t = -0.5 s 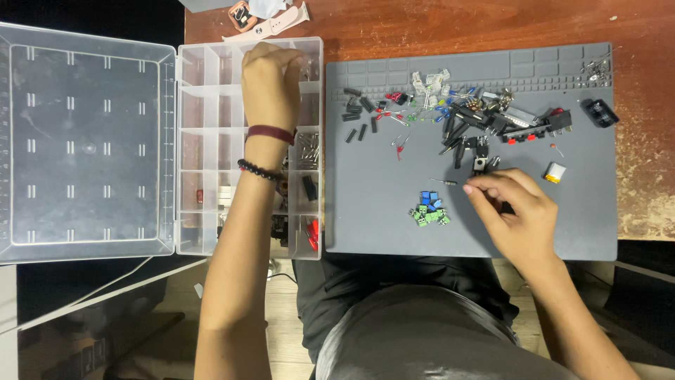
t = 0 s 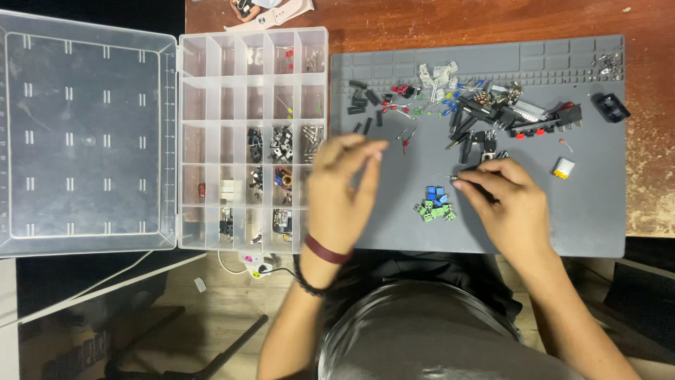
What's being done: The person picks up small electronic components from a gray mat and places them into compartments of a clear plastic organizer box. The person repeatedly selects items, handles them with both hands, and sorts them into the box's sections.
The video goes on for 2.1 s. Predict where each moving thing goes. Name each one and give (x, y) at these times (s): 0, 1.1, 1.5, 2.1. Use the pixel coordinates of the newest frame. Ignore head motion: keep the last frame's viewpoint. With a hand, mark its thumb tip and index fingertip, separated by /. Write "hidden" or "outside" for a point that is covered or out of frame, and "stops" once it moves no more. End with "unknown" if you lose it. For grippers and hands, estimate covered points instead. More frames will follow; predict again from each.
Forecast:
small metallic cylindrical component with wire leads: (455, 178) (424, 187) (424, 200) (424, 198)
left hand: (374, 156)/(386, 144) (413, 183)/(416, 179) (418, 195)/(425, 193) (417, 197)/(427, 193)
right hand: (460, 183)/(462, 176) (425, 188)/(422, 181) (431, 197)/(428, 194) (433, 196)/(426, 198)

